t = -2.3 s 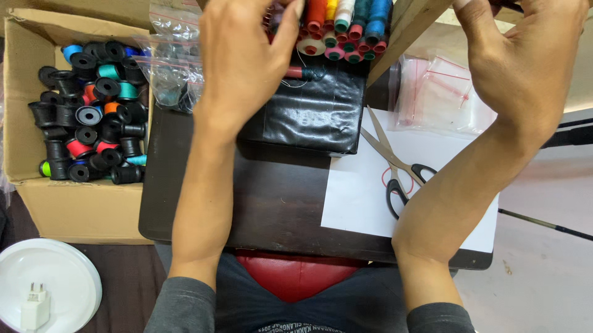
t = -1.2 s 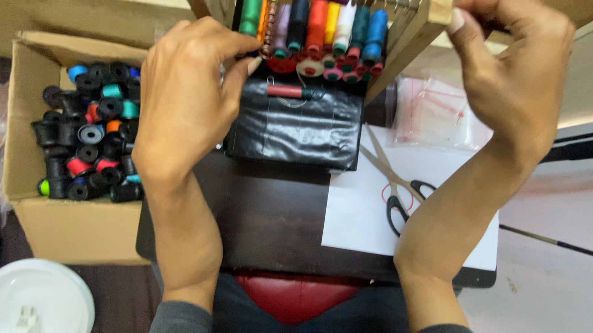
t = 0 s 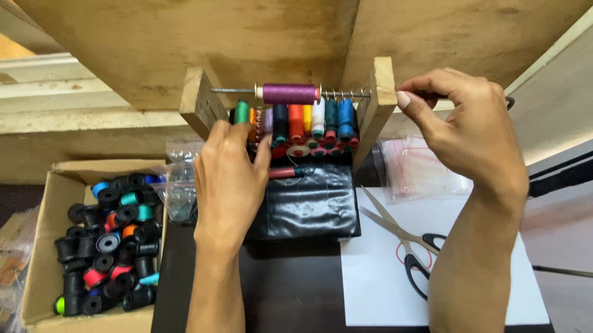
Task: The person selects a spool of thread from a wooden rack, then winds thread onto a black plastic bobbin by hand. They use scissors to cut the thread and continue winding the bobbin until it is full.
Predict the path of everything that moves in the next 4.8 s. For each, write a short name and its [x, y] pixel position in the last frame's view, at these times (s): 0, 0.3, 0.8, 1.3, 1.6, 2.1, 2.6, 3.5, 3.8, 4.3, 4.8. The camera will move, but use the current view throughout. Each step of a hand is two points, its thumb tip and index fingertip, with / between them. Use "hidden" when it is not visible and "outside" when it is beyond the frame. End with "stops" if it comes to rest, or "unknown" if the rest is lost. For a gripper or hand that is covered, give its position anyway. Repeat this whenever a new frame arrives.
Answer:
metal coil spring: [258, 124] [264, 125] [254, 134] [250, 138] [236, 129] [177, 108] [191, 111] [214, 112] [230, 109] [235, 104] [239, 103]
metal rod with bent crank handle: [352, 94] [353, 92] [353, 98] [354, 100] [354, 100] [358, 99] [357, 100] [402, 98] stops
left hand: [267, 141]/[252, 138] [261, 153]/[251, 140] [254, 151]/[248, 141] [253, 157]/[242, 147] [236, 150]/[229, 133] [163, 124]/[167, 103] [182, 126]/[189, 106] [199, 130]/[203, 110] [211, 135]/[212, 110] [218, 125]/[219, 96] [232, 124]/[227, 88]
right hand: [404, 97]/[402, 96] [401, 99]/[401, 96] [399, 99]/[400, 99] [400, 97]/[399, 101] [400, 98]/[398, 102] [399, 97]/[400, 102] [403, 88]/[411, 107] [427, 75]/[443, 113] stops

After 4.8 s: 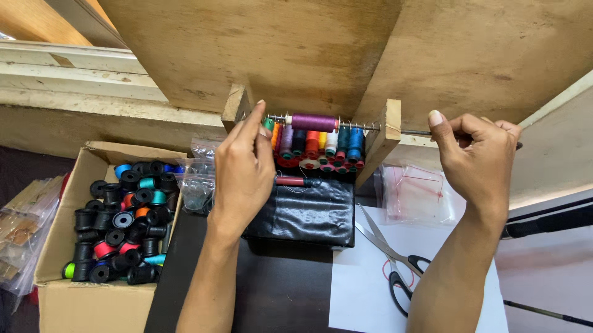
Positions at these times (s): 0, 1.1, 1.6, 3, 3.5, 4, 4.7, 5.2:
metal rod with bent crank handle: [409, 131] [407, 131] [409, 131] [423, 134] stops
left hand: [261, 132]/[261, 102] [291, 144]/[263, 101] [293, 146]/[263, 101] [297, 147]/[263, 103] [295, 146]/[262, 101] [295, 145]/[262, 101] [293, 147]/[267, 102] [251, 128]/[253, 109]
right hand: [432, 115]/[438, 147] [421, 116]/[426, 134] [424, 115]/[426, 133] [475, 102]/[469, 128] [478, 105]/[471, 126] [488, 106]/[478, 126] [464, 127]/[465, 144] [467, 130]/[468, 141]

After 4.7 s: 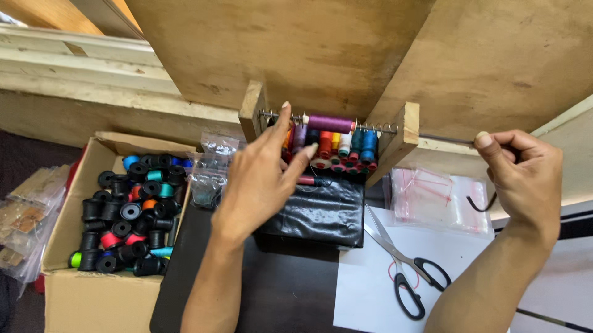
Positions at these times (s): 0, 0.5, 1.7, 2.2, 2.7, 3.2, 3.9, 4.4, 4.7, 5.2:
metal rod with bent crank handle: [434, 138] [433, 139] [431, 138] [387, 132] [382, 129] [369, 155] stops
left hand: [310, 149]/[285, 103] [267, 127]/[270, 109] [250, 135]/[251, 98] [251, 134]/[253, 101] [252, 134]/[252, 101] [258, 138]/[242, 92] [214, 218]/[218, 209] [251, 176]/[242, 155] [238, 167]/[228, 151] [238, 243]/[229, 218]
right hand: [479, 135]/[479, 152] [482, 138]/[482, 149] [470, 134]/[471, 156] [427, 127]/[427, 144] [442, 127]/[446, 120] [438, 174]/[460, 150] outside/[385, 331] outside [389, 328]/[387, 332] [356, 316]/[352, 317]

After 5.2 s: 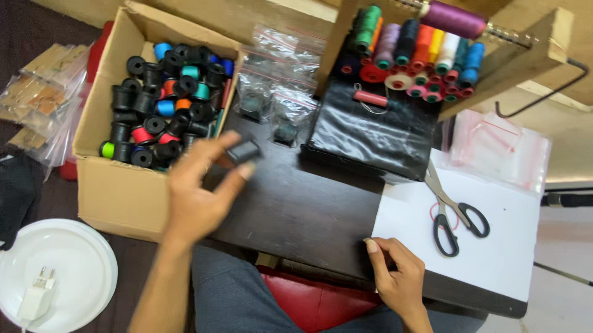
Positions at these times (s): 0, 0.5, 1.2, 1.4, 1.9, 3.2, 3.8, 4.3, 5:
black plastic bobbin: [243, 153] [338, 200] [331, 199] [332, 199] [332, 198] [322, 198] [333, 231] [310, 224] [312, 232]
left hand: [249, 166]/[237, 137] [328, 209]/[336, 180] [320, 207]/[324, 182] [320, 206]/[323, 182] [321, 205]/[323, 180] [319, 214]/[314, 184] [325, 239]/[337, 214] [293, 229]/[314, 204] [296, 239]/[318, 213]
right hand: [372, 245]/[367, 246] [364, 208]/[363, 177] [340, 207]/[341, 183] [338, 208]/[340, 184] [346, 207]/[346, 180] [354, 174]/[346, 189] [335, 220]/[326, 227] [398, 219]/[389, 221] [386, 211]/[379, 195]

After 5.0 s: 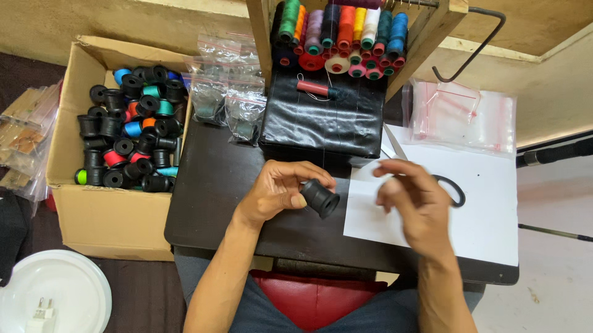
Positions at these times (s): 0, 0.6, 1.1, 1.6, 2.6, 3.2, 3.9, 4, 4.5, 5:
black plastic bobbin: [320, 199] [316, 215] [311, 198] [312, 195] [340, 177] [342, 179] [344, 176] [345, 176] [338, 175] [335, 182]
left hand: [304, 204]/[325, 182] [299, 220]/[327, 198] [293, 205]/[321, 183] [294, 201]/[321, 179] [334, 195]/[334, 165] [333, 198]/[335, 169] [336, 190]/[340, 165] [337, 190]/[342, 165] [331, 182]/[337, 162] [322, 180]/[336, 166]
right hand: [392, 181]/[386, 166] [340, 118]/[343, 119] [363, 127]/[359, 118] [371, 110]/[376, 75] [349, 199]/[344, 205] [345, 196]/[342, 203] [343, 204]/[340, 208] [343, 204]/[340, 208] [342, 204]/[335, 209] [362, 198]/[354, 204]

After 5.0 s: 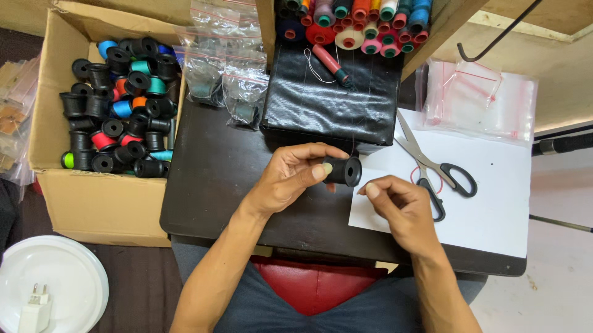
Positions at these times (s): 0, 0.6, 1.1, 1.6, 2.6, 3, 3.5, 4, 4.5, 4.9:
black plastic bobbin: [342, 171] [353, 189] [354, 177] [355, 174] [347, 161] [346, 174] [349, 184] [348, 183] [346, 175] [346, 174]
left hand: [328, 169]/[344, 154] [344, 195]/[357, 177] [351, 188]/[355, 162] [350, 186]/[355, 158] [339, 171]/[342, 148] [338, 177]/[346, 157] [342, 190]/[352, 167] [343, 193]/[349, 168] [341, 189]/[345, 161] [342, 189]/[345, 163]
right hand: [370, 188]/[361, 194] [382, 157]/[382, 164] [363, 148]/[367, 156] [363, 146]/[367, 154] [355, 189]/[351, 193] [358, 180]/[353, 186] [359, 168]/[354, 176] [356, 164]/[354, 174] [361, 178]/[358, 167] [353, 180]/[352, 172]

